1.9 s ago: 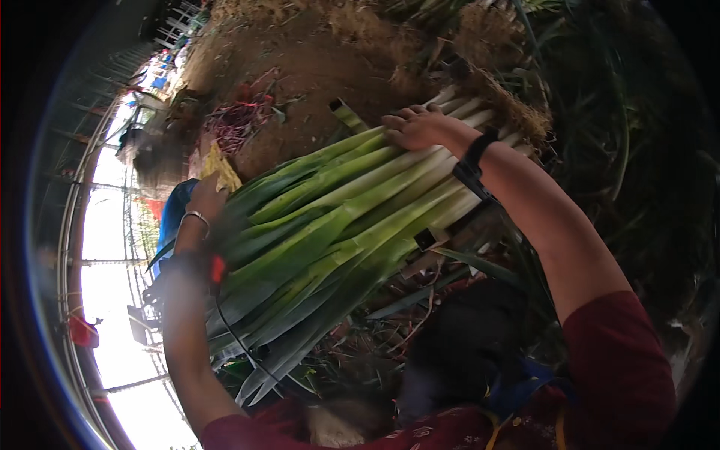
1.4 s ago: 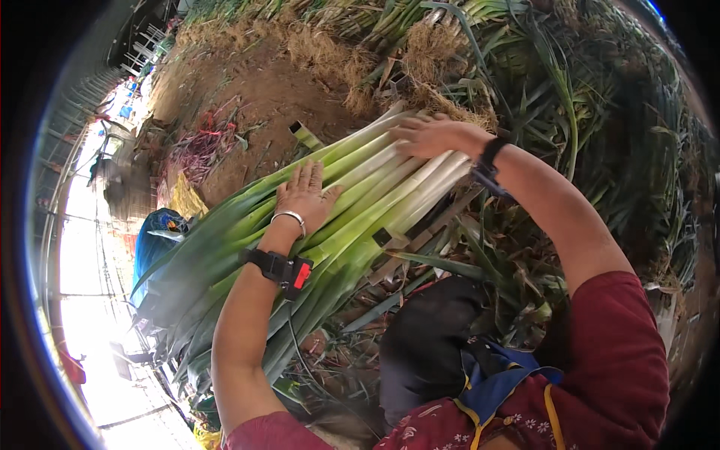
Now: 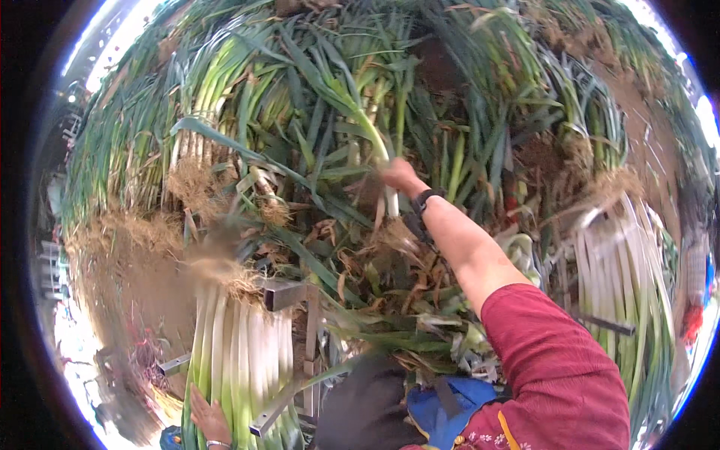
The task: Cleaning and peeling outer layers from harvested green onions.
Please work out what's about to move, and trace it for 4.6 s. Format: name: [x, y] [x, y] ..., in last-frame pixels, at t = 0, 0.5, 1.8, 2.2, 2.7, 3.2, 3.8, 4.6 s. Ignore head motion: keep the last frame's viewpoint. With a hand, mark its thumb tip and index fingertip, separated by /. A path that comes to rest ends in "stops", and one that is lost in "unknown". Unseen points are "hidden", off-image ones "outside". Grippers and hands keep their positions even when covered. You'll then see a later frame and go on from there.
slender green onion with bushy roots: [374, 135] [475, 143] [702, 305] hidden hidden hidden hidden hidden
long green onion with bent leaves: [457, 169] [457, 169] [457, 169] [457, 169] [457, 169] [436, 213] [406, 184] [398, 203]
left hand: [215, 404]/[196, 390] [210, 365]/[191, 348] [448, 356]/[444, 308] [446, 349]/[443, 304] [449, 381]/[456, 331] [432, 379]/[436, 330] [418, 348]/[413, 303] [432, 368]/[437, 323]
right hand: [383, 175]/[387, 172] [485, 176]/[472, 188] [706, 255]/[706, 260] [663, 129]/[654, 127] [441, 202]/[443, 207] [424, 216]/[428, 220] [416, 181]/[398, 184] [414, 187]/[404, 188]

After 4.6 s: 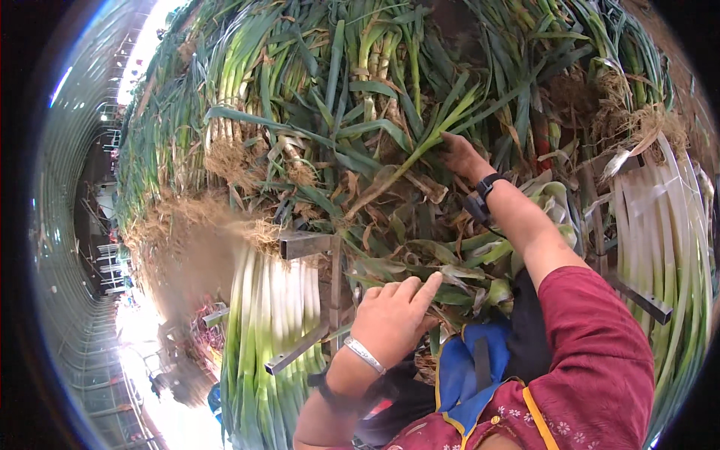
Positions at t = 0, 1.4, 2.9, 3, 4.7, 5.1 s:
long green onion with bent leaves: [422, 150] [415, 136] [300, 217] [299, 216] [279, 237] [303, 230]
left hand: [430, 322]/[436, 274] [443, 329]/[455, 282] [327, 193]/[318, 180] [325, 193]/[316, 181] [221, 229]/[204, 227] [234, 213]/[218, 213]
right hand: [440, 132]/[432, 134] [419, 121]/[416, 128] [347, 243]/[353, 179] [346, 239]/[351, 180] [530, 199]/[518, 188] [483, 228]/[467, 206]

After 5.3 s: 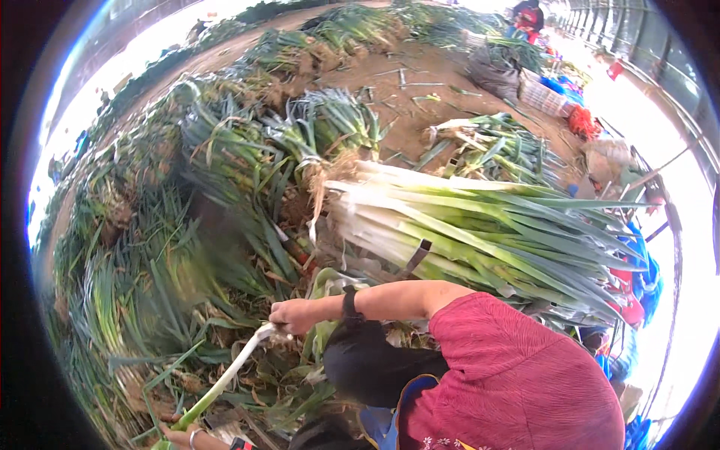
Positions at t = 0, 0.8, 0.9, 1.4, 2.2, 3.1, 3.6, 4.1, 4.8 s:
long green onion with bent leaves: [209, 397] [211, 398] [212, 400] [218, 420] [202, 408] [195, 416] [192, 347] [376, 81] hidden
limp green onion leaf strip: hidden [299, 350] [305, 356] [353, 390] [307, 348] hidden hidden hidden hidden
left hand: [162, 420]/[158, 420] [160, 390]/[158, 384] [160, 388]/[158, 383] [160, 384]/[159, 379] [161, 387]/[160, 384] [152, 386]/[154, 384] [176, 347]/[162, 333] [183, 357]/[178, 350] [177, 368]/[176, 362]
right hand: [281, 331]/[275, 327] [276, 345]/[274, 361] [281, 356]/[279, 375] [305, 402]/[306, 415] [265, 308]/[273, 297] [307, 316]/[302, 314] [229, 362]/[215, 354] [382, 68]/[383, 61] [373, 88]/[372, 86]

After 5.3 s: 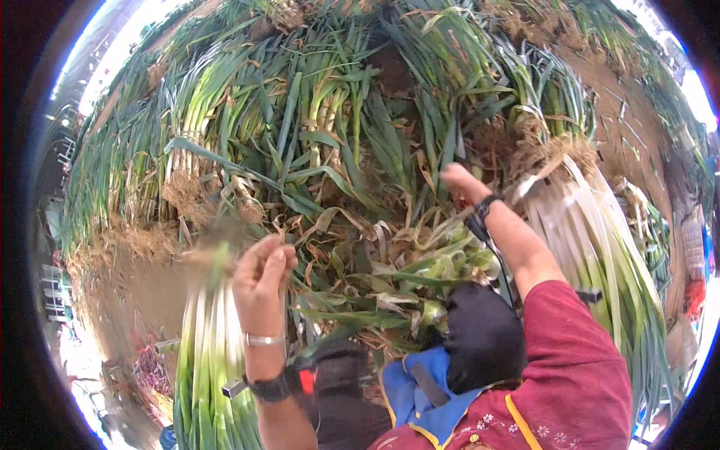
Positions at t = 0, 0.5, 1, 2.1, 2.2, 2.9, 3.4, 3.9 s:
thick green onion with broad leaves: [448, 152] [448, 152] [364, 176] [243, 294] [237, 310] [160, 395] [219, 300] [213, 316]
left hand: [277, 253]/[275, 240] [307, 276]/[298, 262] [290, 254]/[287, 241] [267, 206]/[242, 199] [245, 207]/[232, 206] [153, 251]/[142, 250] [228, 203]/[238, 202] [248, 215]/[249, 206]
right hand: [436, 175]/[438, 178] [430, 187]/[433, 188] [367, 184]/[361, 189] [336, 223]/[332, 216] [334, 227]/[333, 221] [488, 264]/[482, 258] [322, 232]/[297, 193] [289, 231]/[277, 213]

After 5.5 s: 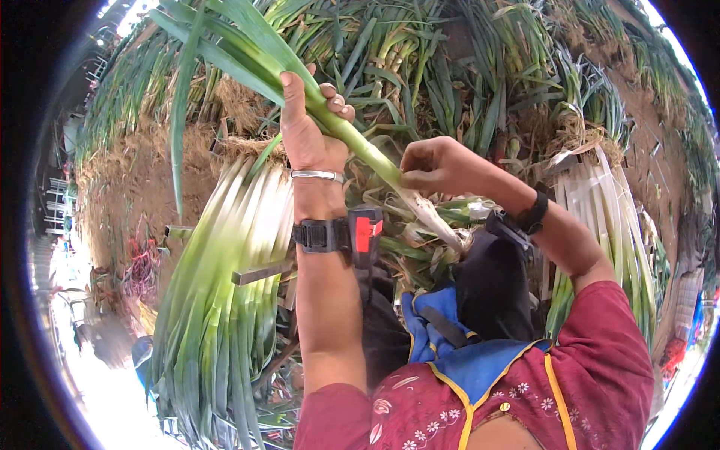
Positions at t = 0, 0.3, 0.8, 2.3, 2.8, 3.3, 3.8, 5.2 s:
thick green onion with broad leaves: [347, 133] [345, 137] [351, 143] [330, 122] [342, 109] [352, 112] [356, 131] [363, 124]
left hand: [280, 77]/[312, 71] [263, 85]/[314, 65] [244, 97]/[320, 60] [263, 93]/[277, 84] [313, 102]/[326, 98] [313, 87]/[317, 80] [320, 99]/[312, 91] [324, 115]/[291, 94]
right hand: [408, 183]/[408, 179] [394, 180]/[390, 167] [387, 165]/[382, 153] [353, 131]/[343, 103] [358, 129]/[353, 103] [358, 127]/[359, 94] [366, 149]/[372, 122] [416, 149]/[424, 140]

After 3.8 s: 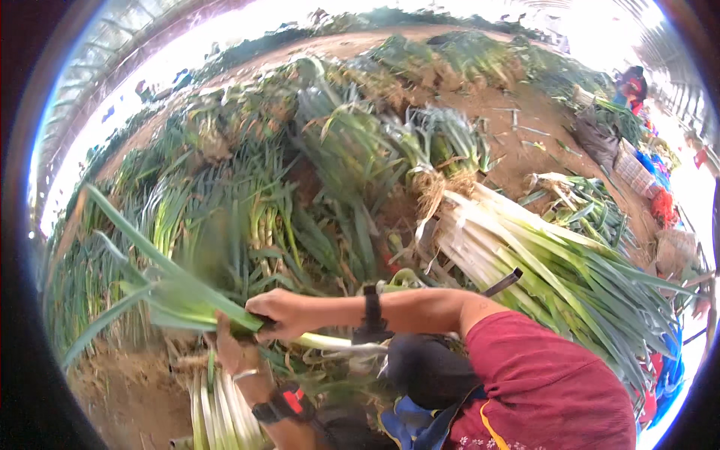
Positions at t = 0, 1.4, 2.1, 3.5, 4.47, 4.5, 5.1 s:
thick green onion with broad leaves: [257, 326] [259, 318] [247, 299] [240, 324] [215, 352] stops
pale onion skin strip: hidden hidden hidden [284, 331] [395, 255] [405, 257] hidden
left hand: [222, 312]/[215, 306] [232, 322]/[203, 313] [227, 307]/[200, 306] [210, 312]/[197, 309] [157, 365]/[160, 365] [156, 367]/[160, 367] [148, 369]/[148, 357]
right hand: [266, 340]/[259, 319] [302, 316]/[303, 308] [299, 290]/[294, 283] [300, 334]/[297, 320] [392, 227]/[396, 222] [394, 226]/[399, 221] [338, 285]/[344, 282]

